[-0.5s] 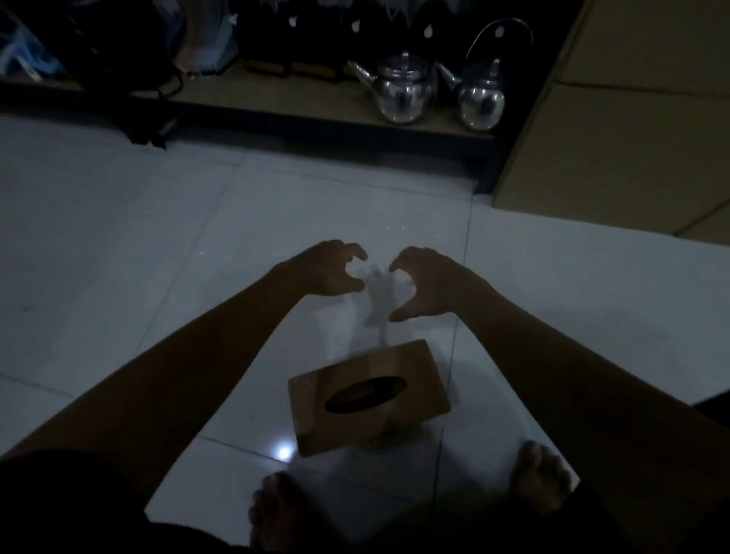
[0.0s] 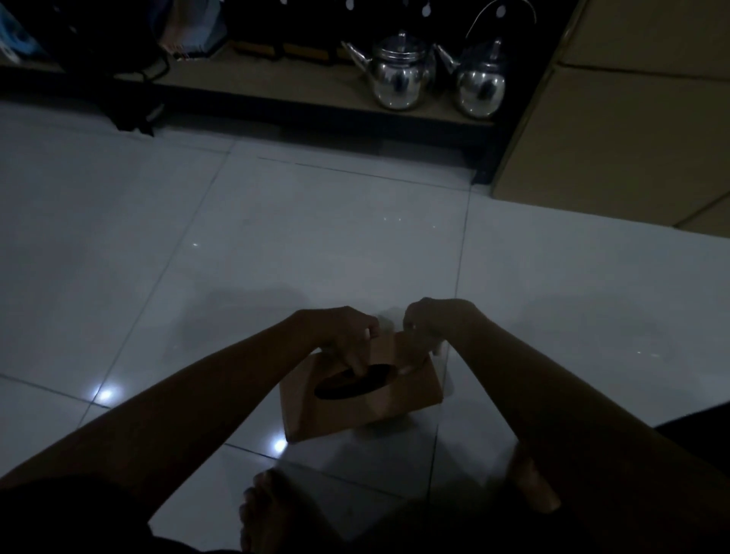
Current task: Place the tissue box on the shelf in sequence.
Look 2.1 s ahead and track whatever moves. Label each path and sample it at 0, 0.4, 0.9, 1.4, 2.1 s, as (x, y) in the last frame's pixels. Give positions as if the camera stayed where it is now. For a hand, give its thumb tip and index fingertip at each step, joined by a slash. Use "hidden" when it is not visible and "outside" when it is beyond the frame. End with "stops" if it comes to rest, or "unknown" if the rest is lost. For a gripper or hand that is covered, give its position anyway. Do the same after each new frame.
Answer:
brown tissue box: (359, 385) (349, 283) (376, 17) hidden hidden
left hand: (361, 375)/(372, 339) (349, 272)/(333, 260) (355, 16)/(337, 14) unknown
right hand: (420, 350)/(420, 340) (388, 245)/(423, 231) (407, 31)/(415, 74) unknown

